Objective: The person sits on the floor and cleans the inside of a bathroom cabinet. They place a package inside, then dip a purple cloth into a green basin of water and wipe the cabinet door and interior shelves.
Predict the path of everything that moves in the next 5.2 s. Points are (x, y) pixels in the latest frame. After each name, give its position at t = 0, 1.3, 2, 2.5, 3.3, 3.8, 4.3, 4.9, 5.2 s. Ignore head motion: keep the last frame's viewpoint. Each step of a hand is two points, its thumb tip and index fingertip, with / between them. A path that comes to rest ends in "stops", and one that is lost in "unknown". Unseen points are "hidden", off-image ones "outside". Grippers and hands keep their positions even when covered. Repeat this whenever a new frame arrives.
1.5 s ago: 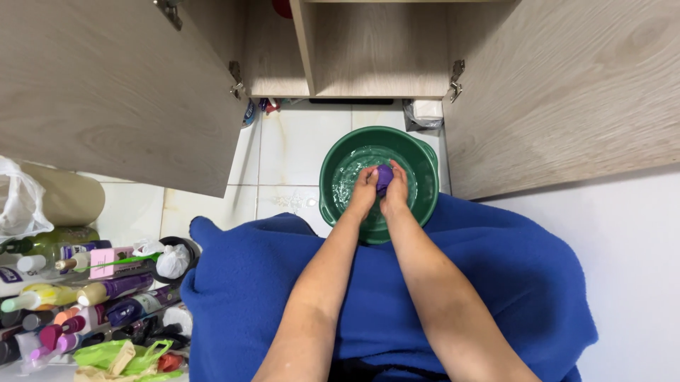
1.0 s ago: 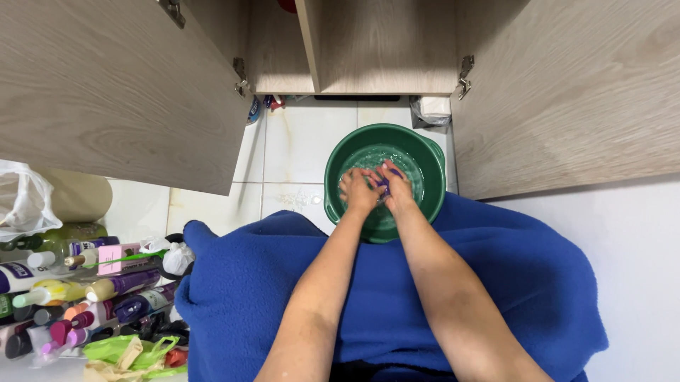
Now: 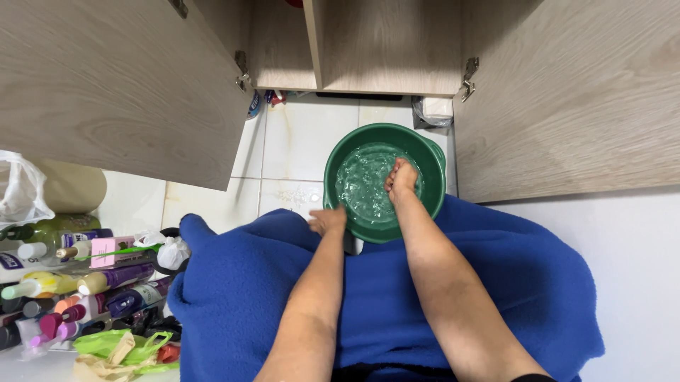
purple cloth: hidden hidden (341, 124) (316, 131) (301, 120) (286, 101) (266, 125) (271, 121) (302, 123)
green plastic basin: (384, 181) (354, 148) (344, 148) (336, 162) stops
left hand: (342, 205)/(314, 216) (329, 190)/(334, 192) (331, 193)/(328, 206) (317, 157)/(298, 121) (278, 133)/(275, 128) (243, 126)/(246, 119) (258, 122)/(266, 119) (203, 114)/(217, 130) (332, 185)/(339, 160)
right hand: (399, 160)/(399, 169) (364, 136)/(365, 148) (343, 100)/(338, 107) (317, 118)/(323, 111) (328, 100)/(315, 102) (336, 96)/(329, 78) (284, 149)/(287, 121) (327, 97)/(325, 84) (331, 87)/(300, 95)

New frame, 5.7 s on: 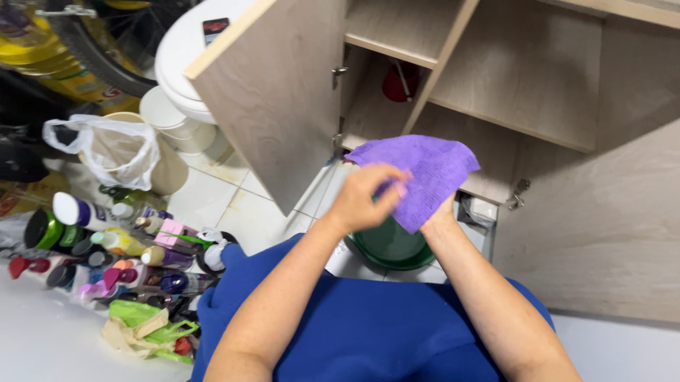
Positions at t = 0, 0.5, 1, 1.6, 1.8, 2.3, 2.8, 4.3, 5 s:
purple cloth: (421, 173) (350, 106) (245, 49) outside outside outside (272, 44) (278, 57) (313, 140)
light wood cabinet door: (276, 93) (285, 86) (316, 60) (296, 95) (296, 90) (285, 91) (300, 76) stops
left hand: (400, 188)/(401, 179) (233, 138)/(190, 115) (259, 131)/(247, 112) (260, 134)/(235, 110) (256, 135)/(231, 112) (239, 135)/(233, 106) (228, 126)/(258, 107) (227, 124)/(251, 106) (226, 124)/(251, 107)
right hand: (446, 155)/(414, 148) (354, 106)/(340, 90) (220, 81)/(218, 61) (275, 0)/outside outside outside (241, 71)/(272, 6) (266, 79)/(293, 41) (310, 136)/(310, 124)

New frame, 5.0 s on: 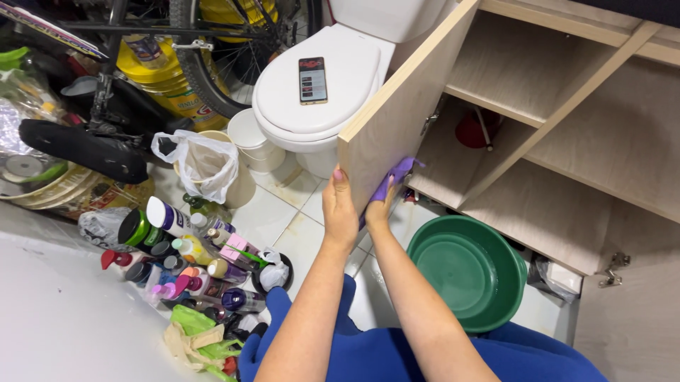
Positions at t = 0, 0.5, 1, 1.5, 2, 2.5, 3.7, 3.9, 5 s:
purple cloth: (391, 180) (389, 185) (396, 172) (409, 125) (427, 86) (397, 173) (449, 29) (460, 41) (452, 39)
light wood cabinet door: (395, 122) (397, 123) (401, 125) (402, 125) (400, 129) (397, 128) (402, 138) stops
left hand: (334, 172)/(353, 153) (353, 177)/(357, 154) (361, 176)/(362, 158) (361, 178)/(361, 157) (357, 177)/(358, 158) (357, 180)/(359, 160) (368, 181)/(368, 164) stops
right hand: (390, 177)/(388, 163) (392, 175)/(379, 165) (396, 165)/(389, 151) (406, 126)/(422, 98) (412, 102)/(444, 61) (397, 161)/(412, 146) (467, 15)/(454, 8) (462, 36)/(450, 22) (460, 34)/(451, 16)

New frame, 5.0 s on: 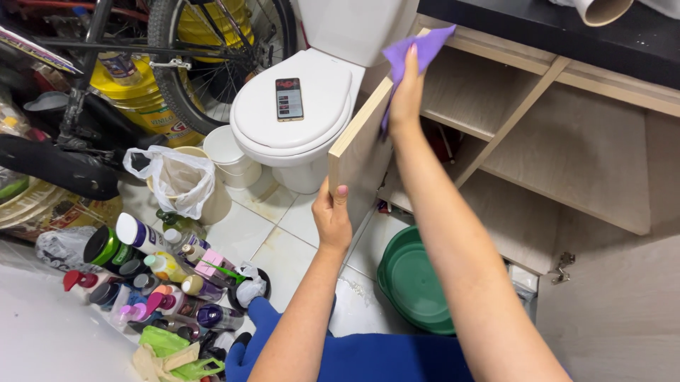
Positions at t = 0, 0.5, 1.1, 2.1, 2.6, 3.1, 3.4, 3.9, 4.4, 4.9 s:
purple cloth: (410, 58) (403, 115) (390, 146) (401, 135) (400, 129) (395, 143) (406, 149) (392, 150) (396, 140) (394, 140)
light wood cabinet door: (370, 146) (366, 140) (362, 138) (368, 131) (364, 132) (364, 131) (366, 133) (365, 131) stops
left hand: (341, 185)/(339, 169) (331, 181)/(331, 167) (329, 181)/(332, 170) (328, 186)/(333, 188) (326, 185)/(331, 183) (326, 183)/(331, 177) stops
right hand: (416, 54)/(409, 39) (388, 125)/(382, 112) (387, 140)/(371, 134) (409, 102)/(398, 104) (405, 110)/(405, 113) (404, 123)/(408, 131) (403, 125)/(401, 133) (402, 134)/(400, 137) (407, 113)/(405, 113) (407, 111)/(413, 112)

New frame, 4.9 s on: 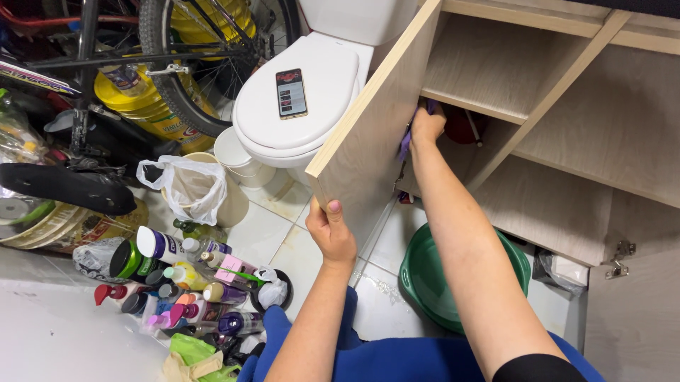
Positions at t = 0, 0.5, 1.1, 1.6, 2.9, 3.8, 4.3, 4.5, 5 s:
purple cloth: (410, 134) (424, 118) (413, 141) (399, 125) (369, 158) (447, 143) (393, 112) (382, 118) (395, 148)
light wood cabinet door: (371, 134) (372, 134) (373, 135) (368, 139) (366, 136) (375, 138) (367, 135) (364, 138) (358, 140)
right hand: (422, 101)/(429, 100) (423, 116)/(416, 111) (408, 142)/(403, 133) (399, 138)/(396, 100) (376, 189)/(384, 133) (427, 139)/(484, 91) (381, 127)/(393, 98) (364, 157)/(389, 92) (389, 153)/(396, 132)

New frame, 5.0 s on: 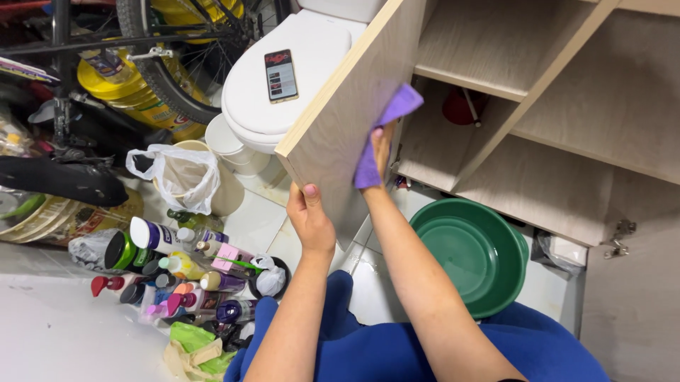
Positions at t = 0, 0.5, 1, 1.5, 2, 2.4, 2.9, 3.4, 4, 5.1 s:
purple cloth: (387, 127) (382, 172) (392, 136) (391, 143) (386, 176) (385, 179) (403, 166) (403, 159) (405, 150) (401, 168)
light wood cabinet door: (345, 117) (342, 111) (347, 119) (339, 120) (336, 125) (337, 126) (342, 128) (332, 130) (335, 132) (337, 127)
left hand: (309, 186)/(317, 167) (304, 188)/(312, 184) (306, 189)/(315, 176) (298, 189)/(306, 172) (299, 194)/(310, 186) (301, 195)/(311, 189) (306, 204)/(318, 204) (298, 212)/(301, 185) (300, 215)/(298, 189) (303, 203)/(314, 194)
right hand: (380, 132)/(388, 111) (391, 153)/(378, 152) (400, 117)/(404, 104) (394, 133)/(397, 120) (392, 160)/(401, 154) (393, 164)/(393, 165) (411, 152)/(403, 147) (404, 145)/(406, 141) (406, 134)/(400, 132) (403, 158)/(405, 155)

